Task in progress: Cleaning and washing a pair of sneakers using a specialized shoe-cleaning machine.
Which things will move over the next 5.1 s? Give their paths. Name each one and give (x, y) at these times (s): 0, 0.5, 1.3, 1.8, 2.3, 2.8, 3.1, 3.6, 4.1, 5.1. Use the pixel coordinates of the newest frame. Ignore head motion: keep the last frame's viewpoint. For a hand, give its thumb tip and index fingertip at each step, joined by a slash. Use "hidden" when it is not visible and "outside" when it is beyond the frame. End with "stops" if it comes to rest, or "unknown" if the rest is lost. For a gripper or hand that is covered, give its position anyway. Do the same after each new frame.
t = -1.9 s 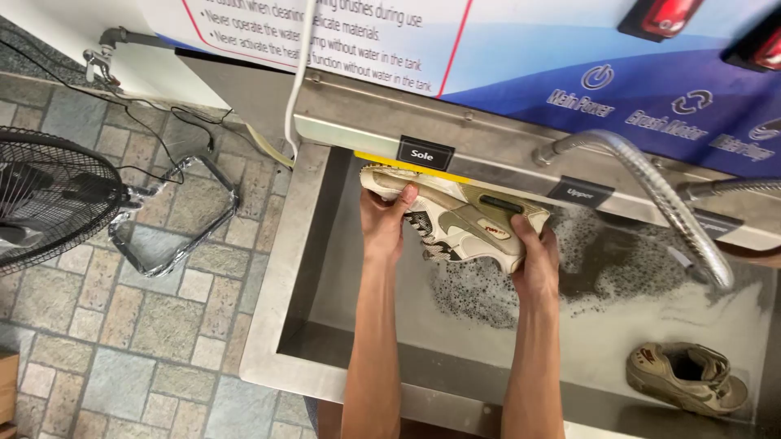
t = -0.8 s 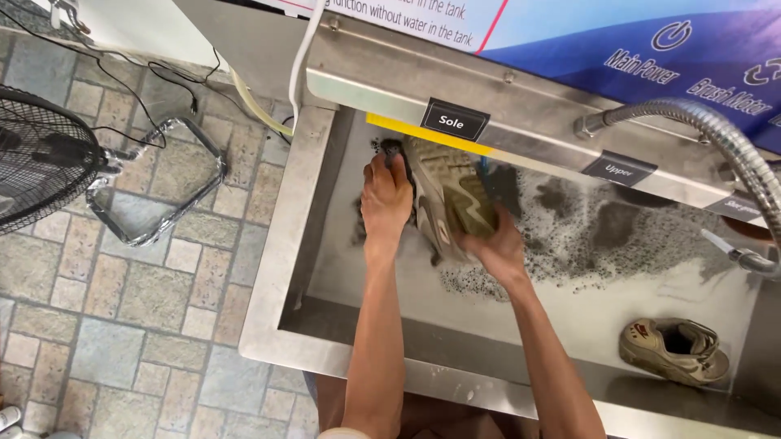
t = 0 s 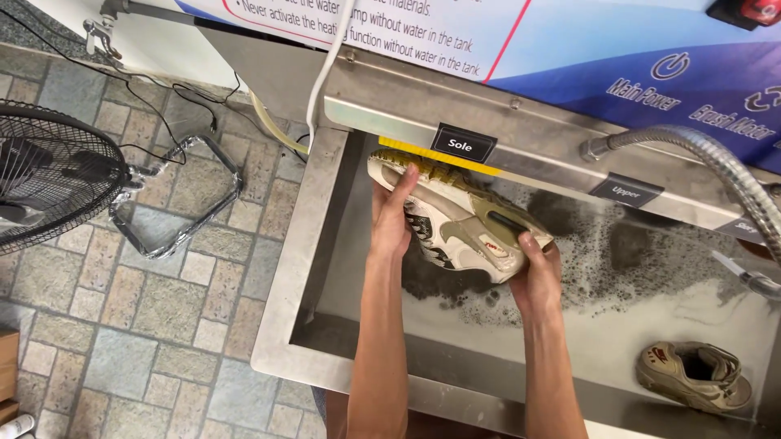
white and olive sneaker: (461, 226) (462, 215) (469, 217) (470, 216) (469, 216) (485, 216) (474, 228) (544, 279) (580, 303) (498, 264)
left hand: (414, 172)/(396, 152) (412, 178)/(389, 152) (411, 179)/(394, 153) (415, 178)/(396, 153) (416, 179)/(394, 154) (426, 170)/(398, 150) (418, 197)/(408, 179) (484, 200)/(481, 202) (539, 245)/(535, 228) (411, 183)/(455, 177)
right hand: (518, 235)/(518, 221) (527, 209)/(527, 194) (535, 209)/(536, 194) (532, 212)/(531, 201) (535, 212)/(531, 199) (534, 208)/(526, 203) (487, 234)/(519, 223) (561, 348)/(621, 323) (581, 370)/(666, 347) (515, 343)/(565, 306)

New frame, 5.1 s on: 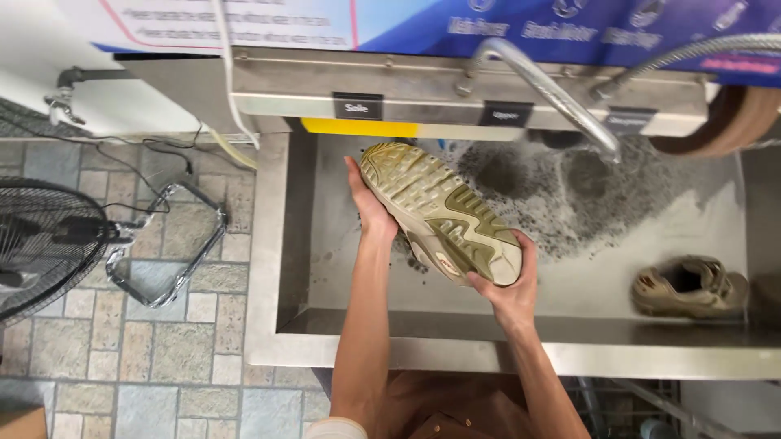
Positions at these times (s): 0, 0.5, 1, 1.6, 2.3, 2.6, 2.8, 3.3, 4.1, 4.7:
white and olive sneaker: (439, 213) (404, 210) (405, 212) (399, 207) (392, 198) (385, 191) (384, 183) (386, 187) (415, 222) (380, 242)
left hand: (345, 162)/(386, 149) (314, 159)/(343, 145) (318, 154)/(342, 139) (303, 160)/(326, 143) (290, 158)/(327, 148) (293, 148)/(323, 148) (303, 145)/(314, 148) (298, 148)/(328, 142) (350, 154)/(380, 144) (345, 155)/(370, 150)
right hand: (470, 278)/(507, 234) (439, 255)/(467, 213) (449, 235)/(454, 212) (437, 229)/(452, 203) (424, 199)/(442, 175) (407, 180)/(423, 166) (408, 170)/(419, 162) (425, 178)/(421, 182) (404, 294)/(473, 244) (417, 321)/(422, 280)

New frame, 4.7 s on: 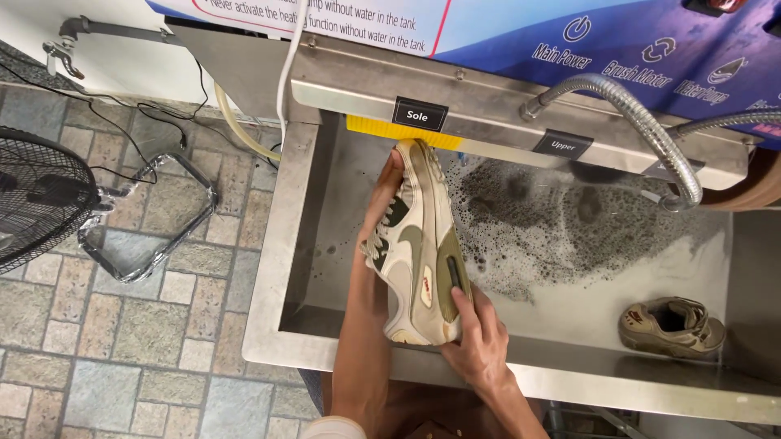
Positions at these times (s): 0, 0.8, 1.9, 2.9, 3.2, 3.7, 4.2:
white and olive sneaker: (417, 244) (404, 183) (477, 184) (508, 253) (506, 254) (519, 256) (539, 245)
left hand: (395, 152)/(414, 150) (351, 143)/(372, 129) (415, 154)/(423, 142) (481, 175)/(493, 149) (479, 173)/(493, 150) (484, 181)/(481, 157) (501, 188)/(484, 172)
right hand: (442, 327)/(461, 287) (428, 222)/(448, 157) (507, 218)/(543, 166) (525, 309)/(546, 317) (524, 314)/(549, 316) (519, 313)/(565, 317) (548, 317)/(588, 289)

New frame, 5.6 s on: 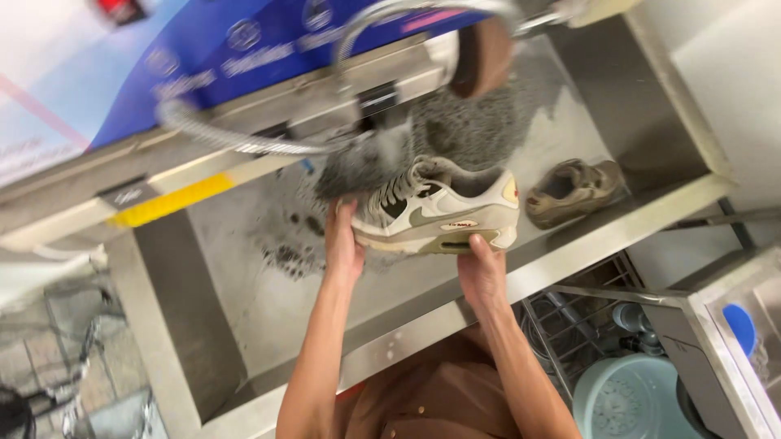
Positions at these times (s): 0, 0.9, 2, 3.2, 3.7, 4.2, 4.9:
white and olive sneaker: (437, 210) (630, 79) (592, 72) (591, 69) (582, 74) (582, 77) (582, 84)
left hand: (349, 206)/(349, 194) (649, 30)/outside (615, 8)/(592, 13) (624, 44)/(598, 5) (615, 5)/(584, 17) (612, 10)/(580, 20) outside/(578, 17)
right hand: (472, 241)/(475, 214) (632, 80)/(666, 69) (582, 80)/(600, 62) (578, 79)/(599, 62) (568, 90)/(578, 66) (565, 91)/(594, 64) (606, 76)/(587, 75)

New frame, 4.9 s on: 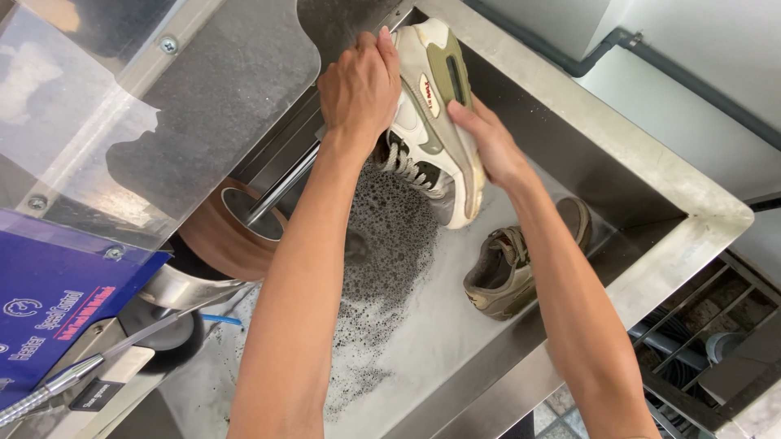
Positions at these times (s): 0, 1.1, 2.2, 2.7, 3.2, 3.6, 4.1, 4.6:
white and olive sneaker: (433, 122) (443, 67) (451, 80) (448, 47) (404, 87) (410, 104) (421, 134) (422, 125)
left hand: (386, 31)/(376, 59) (386, 16)/(370, 47) (407, 50)/(363, 13) (443, 83)/(369, 39) (399, 151)/(308, 112) (388, 173)/(372, 107) (389, 197)/(363, 135) (400, 189)/(351, 121)
right hand: (447, 106)/(452, 85) (439, 60)/(458, 14) (447, 63)/(450, 50) (445, 64)/outside (425, 143)/(370, 42) (426, 150)/(388, 93) (461, 149)/(424, 76) (461, 143)/(409, 48)

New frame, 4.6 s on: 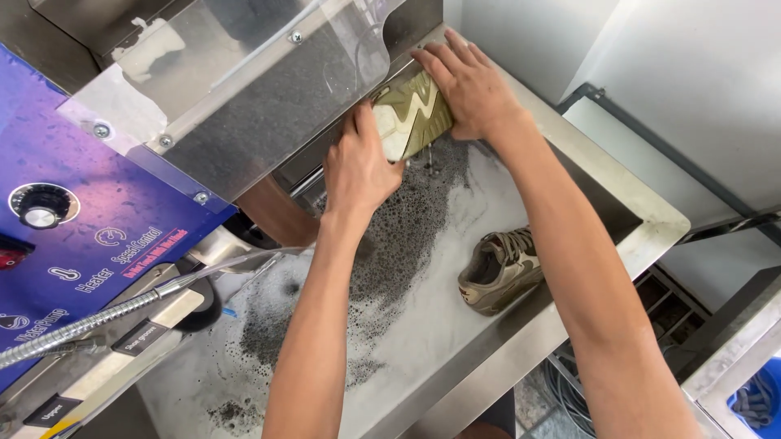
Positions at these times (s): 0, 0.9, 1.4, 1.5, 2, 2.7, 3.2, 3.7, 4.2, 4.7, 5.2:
white and olive sneaker: (421, 107) (409, 72) (403, 64) (399, 68) (394, 84) (383, 100) (380, 98) (411, 69) (417, 73) (425, 59) (426, 49)
left hand: (402, 157)/(366, 94) (389, 113)/(356, 63) (401, 107)/(354, 65) (395, 114)/(344, 77) (391, 91)/(337, 70) (377, 133)/(317, 108) (387, 145)/(314, 105) (402, 117)/(366, 58) (428, 110)/(362, 48) (440, 96)/(381, 52) (438, 85)/(376, 42)
right hand: (454, 129)/(413, 48) (417, 116)/(421, 13) (423, 101)/(408, 8) (418, 107)/(393, 13) (399, 137)/(376, 43) (389, 158)/(359, 74) (397, 141)/(355, 71) (423, 104)/(397, 37) (421, 117)/(421, 27) (441, 111)/(420, 22) (438, 95)/(426, 22)

